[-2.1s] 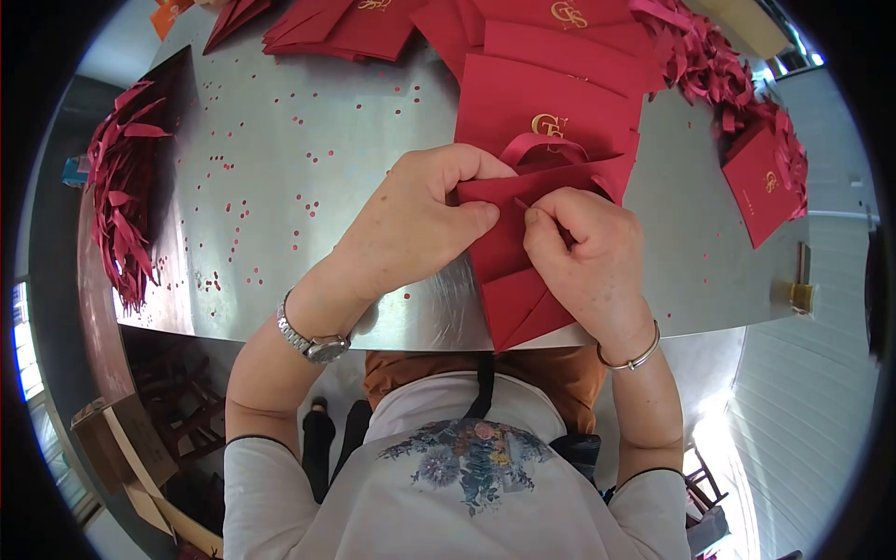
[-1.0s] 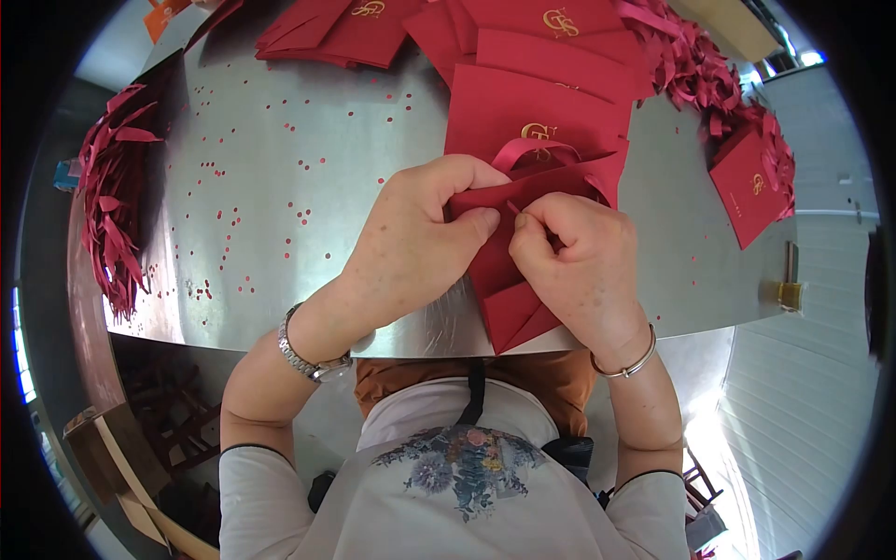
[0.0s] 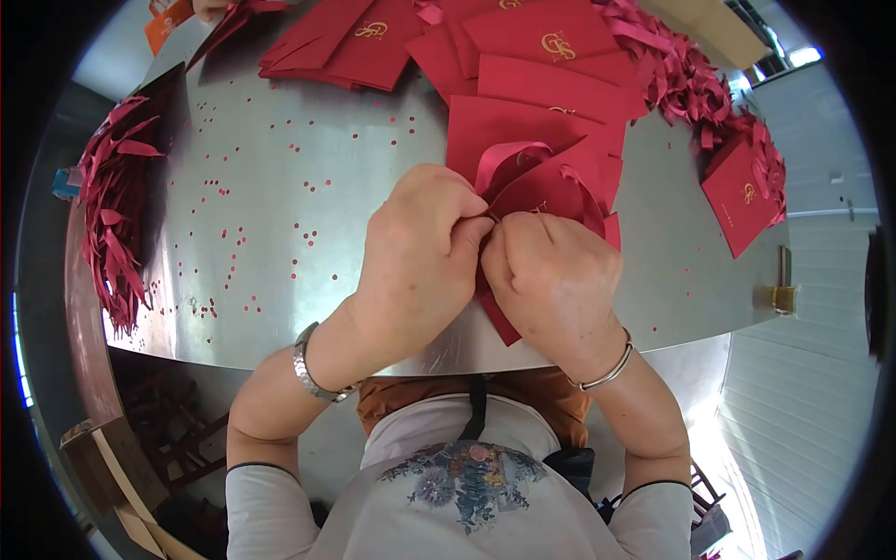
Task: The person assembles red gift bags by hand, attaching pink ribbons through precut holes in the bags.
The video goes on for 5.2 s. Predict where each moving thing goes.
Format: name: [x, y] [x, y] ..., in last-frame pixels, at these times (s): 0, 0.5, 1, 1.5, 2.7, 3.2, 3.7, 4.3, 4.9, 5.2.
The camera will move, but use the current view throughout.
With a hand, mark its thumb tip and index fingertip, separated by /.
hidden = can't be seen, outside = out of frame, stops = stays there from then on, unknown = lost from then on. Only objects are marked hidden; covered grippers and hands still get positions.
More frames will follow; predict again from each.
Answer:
red gift bag with gold logo: [539, 231] [539, 250] [552, 267] [541, 247] [541, 241] [541, 240] [563, 247] [640, 309] [584, 288] [572, 294]
pink satin ribbon: [539, 157] [560, 170] [565, 180] [556, 168] [480, 220] [475, 214] [521, 217] [606, 195] [557, 170] [568, 171]
pink satin ribbon: hidden hidden hidden hidden hidden hidden hidden hidden [662, 148] [667, 180]
left hand: [467, 221]/[472, 210] [481, 227]/[481, 215] [484, 234]/[489, 223] [479, 205]/[492, 207] [346, 148]/[350, 140] [342, 138]/[344, 117] [564, 184]/[543, 149] [530, 258]/[582, 249] [558, 252]/[571, 211] [562, 241]/[574, 213]
right hand: [499, 233]/[520, 254] [513, 232]/[536, 256] [515, 236]/[532, 248] [513, 237]/[536, 255] [546, 311]/[592, 233] [546, 313]/[586, 240] [551, 320]/[627, 244] [688, 167]/[692, 137] [664, 223]/[666, 219] [597, 252]/[611, 246]

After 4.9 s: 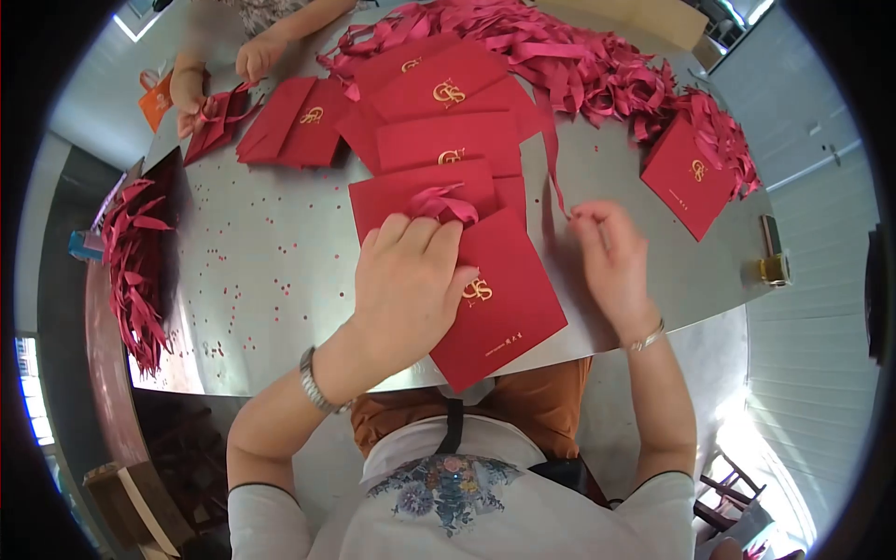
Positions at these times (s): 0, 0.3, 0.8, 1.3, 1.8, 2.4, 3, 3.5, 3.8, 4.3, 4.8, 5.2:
red gift bag with gold logo: [487, 298] [482, 306] [468, 312] [461, 310] [457, 315] [453, 315] [458, 311] [454, 324] [459, 328] [463, 327] [452, 303] [449, 300]
pink satin ribbon: [552, 154] [554, 183] [535, 186] [523, 191] [520, 201] [515, 202] [519, 194] [527, 199] [518, 248] [478, 258] [504, 258] [530, 280]
left hand: [459, 272]/[459, 235] [465, 262]/[472, 236] [453, 266]/[462, 243] [445, 256]/[448, 239] [445, 261]/[448, 247] [443, 264]/[448, 243] [449, 264]/[460, 248] [455, 256]/[467, 249] [426, 230]/[433, 225] [398, 294]/[402, 270] [383, 274]/[377, 264] [384, 265]/[379, 255]
right hand: [571, 223]/[572, 219] [501, 265]/[508, 257] [484, 257]/[491, 257] [483, 268]/[486, 257] [482, 266]/[485, 260] [473, 257]/[472, 256] [474, 255]/[484, 237] [475, 277]/[489, 257] [478, 290]/[495, 258] [488, 284]/[497, 251] [579, 306]/[580, 285] [640, 370]/[636, 351]

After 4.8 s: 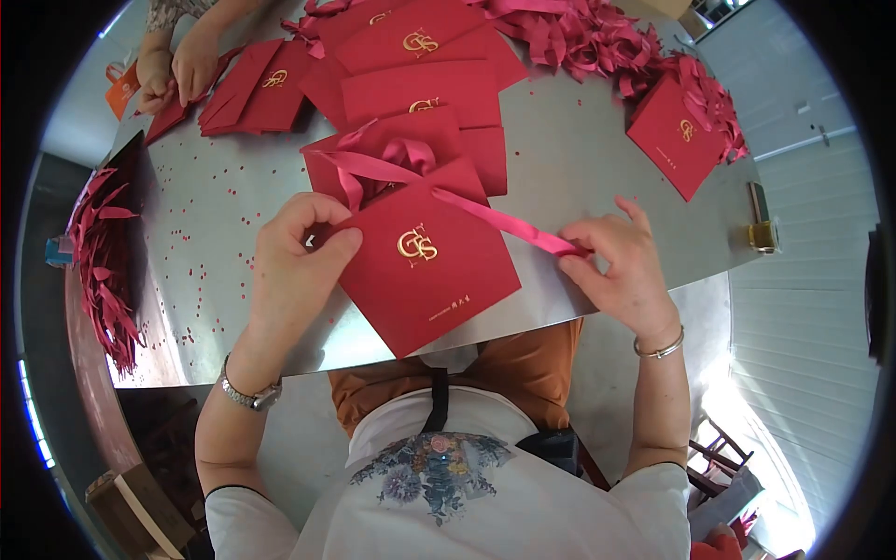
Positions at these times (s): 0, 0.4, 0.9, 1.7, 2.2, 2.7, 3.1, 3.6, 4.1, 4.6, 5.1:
red gift bag with gold logo: [428, 263] [425, 261] [424, 265] [411, 274] [407, 275] [402, 275] [416, 275] [413, 266] [434, 274] [445, 249] [443, 253]
pink satin ribbon: [483, 213] [513, 235] [450, 235] [417, 200] [406, 197] [365, 171] [367, 171] [368, 180] [406, 188] [470, 267] [406, 229]
left hand: [350, 235]/[343, 225] [351, 226]/[346, 216] [344, 244]/[347, 224] [352, 251]/[357, 236] [351, 256]/[356, 240] [340, 254]/[347, 238] [348, 253]/[356, 240] [345, 244]/[353, 231] [365, 252]/[374, 244] [346, 237]/[361, 227] [271, 163]/[271, 157]
right hand: [567, 264]/[568, 241] [638, 333]/[634, 312] [646, 369]/[625, 331] [382, 254]/[391, 253] [379, 250]/[391, 253] [377, 240]/[387, 241] [386, 245]/[396, 245] [377, 249]/[385, 222] [386, 268]/[407, 243] [472, 299]/[504, 222] [472, 303]/[494, 231]

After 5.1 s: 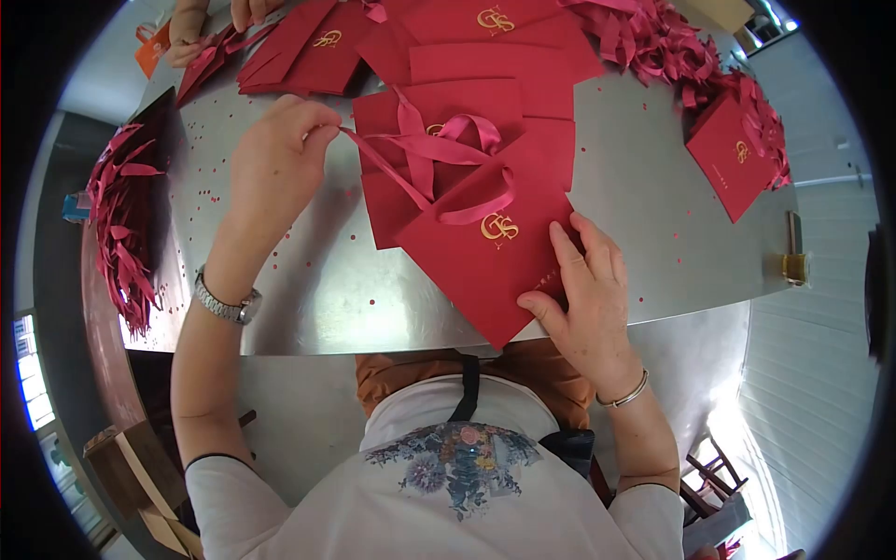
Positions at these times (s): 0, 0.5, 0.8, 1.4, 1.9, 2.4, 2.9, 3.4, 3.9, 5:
red gift bag with gold logo: [498, 244] [497, 242] [494, 243] [504, 242] [627, 226] [719, 149] stops
red gift bag with gold logo: [437, 147] [437, 147] [437, 147] [437, 147] [437, 147] [437, 147] [475, 169] [474, 200] [487, 230] [472, 245]
pink satin ribbon: [470, 130] [470, 130] [465, 131] [490, 132] [654, 130] hidden hidden hidden hidden hidden
pink satin ribbon: [462, 213] [469, 210] [462, 197] [476, 197] [601, 177] [746, 122] [735, 128] stops
pink satin ribbon: hidden hidden hidden hidden hidden hidden hidden [628, 143] [624, 177] [614, 162]
pink satin ribbon: hidden hidden hidden hidden hidden hidden [632, 37] [649, 105] [644, 86] [647, 121]
left hand: [321, 126]/[321, 119] [390, 135]/[390, 129] [376, 106]/[373, 99] [375, 239]/[375, 197] [411, 238]/[374, 171] [397, 208]/[354, 143] [467, 133]/[476, 84] [460, 152]/[468, 109] [475, 174]/[475, 136] [462, 173]/[468, 149]
right hand: [524, 300]/[557, 228] [526, 298]/[559, 227] [525, 298]/[556, 229] [554, 284]/[613, 206] [708, 253]/[717, 226] [731, 195]/[751, 191] [631, 72]/[627, 53] [655, 216]/[660, 203] [628, 130]/[630, 125] [504, 176]/[507, 178]

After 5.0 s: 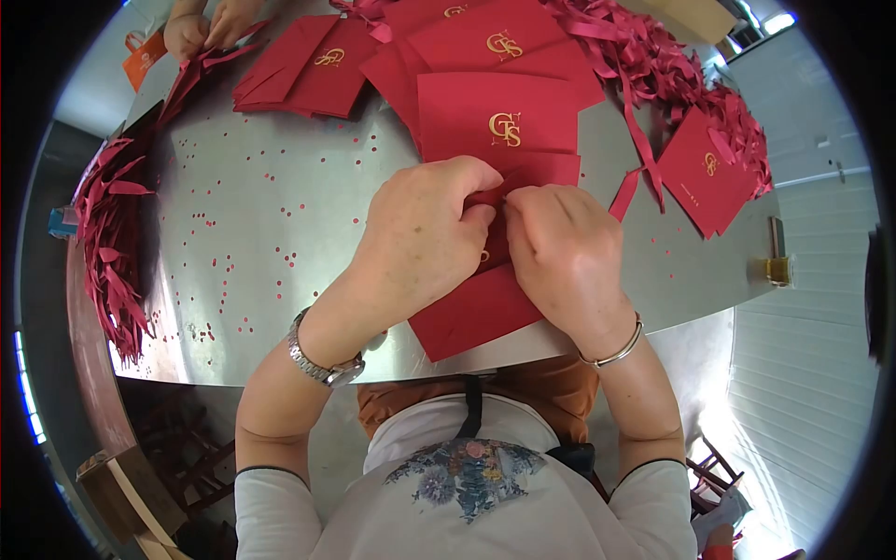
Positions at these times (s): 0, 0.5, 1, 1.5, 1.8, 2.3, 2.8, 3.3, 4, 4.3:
red gift bag with gold logo: [483, 273] [480, 272] [479, 278] [486, 277] [481, 288] [478, 296] [495, 287] [499, 261] [490, 256] [469, 265]
pink satin ribbon: [623, 196] [622, 195] [614, 195] [615, 191] [617, 199] [559, 234] [539, 220] [558, 209] [576, 233] [521, 197]
left hand: [478, 205]/[482, 180] [475, 205]/[479, 190] [479, 214]/[486, 198] [479, 214]/[492, 195] [487, 205]/[503, 196] [474, 198]/[473, 189] [417, 195]/[426, 166] [434, 224]/[428, 214] [421, 221]/[429, 204] [421, 236]/[429, 220]
right hand: [519, 208]/[523, 211] [524, 214]/[528, 208] [514, 219]/[519, 215] [508, 211]/[519, 185] [511, 234]/[528, 211] [503, 252]/[515, 213] [531, 241]/[545, 203] [595, 269]/[607, 214] [703, 337]/[690, 299] [483, 255]/[482, 236]

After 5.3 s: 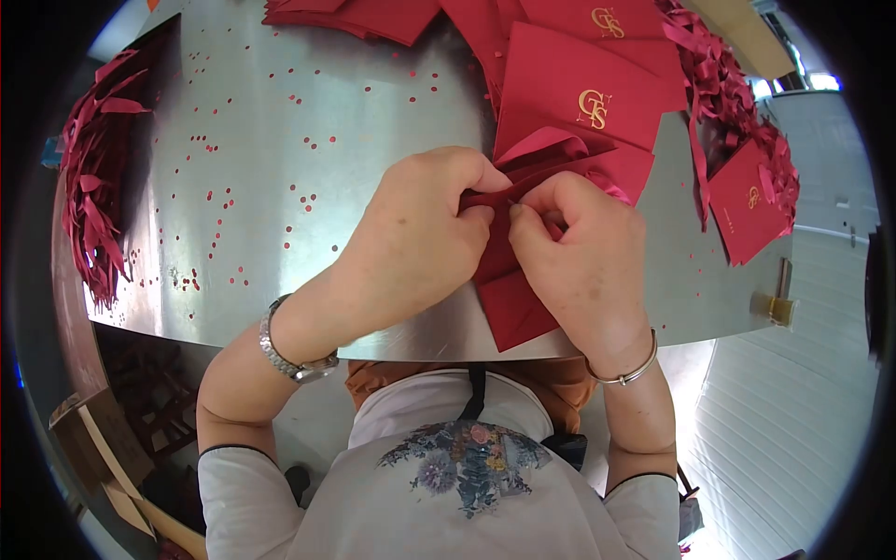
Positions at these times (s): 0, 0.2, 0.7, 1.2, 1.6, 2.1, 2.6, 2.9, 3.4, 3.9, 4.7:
red gift bag with gold logo: [529, 252] [526, 255] [533, 263] [547, 249] [561, 241] [550, 239] [534, 258] [547, 264] [557, 220] [546, 222] [543, 220]
pink satin ribbon: [588, 165] [594, 171] [602, 187] [597, 178] [599, 174] [563, 106] [567, 136] [597, 175] [584, 176] [523, 194] [517, 184]
left hand: [481, 209]/[493, 187] [477, 200]/[485, 181] [494, 221]/[498, 212] [494, 217]/[506, 201] [491, 216]/[515, 195] [520, 189]/[516, 182] [510, 177]/[525, 171] [500, 221]/[512, 214] [460, 194]/[469, 189] [395, 89]/[403, 56] [388, 121]/[431, 102]
right hand: [521, 206]/[531, 209] [518, 213]/[532, 219] [536, 235]/[542, 229] [528, 223]/[541, 231] [530, 220]/[543, 227] [545, 158]/[556, 149] [529, 202]/[551, 176] [514, 240]/[544, 215] [537, 305]/[580, 242] [550, 297]/[602, 215] [549, 295]/[599, 218]

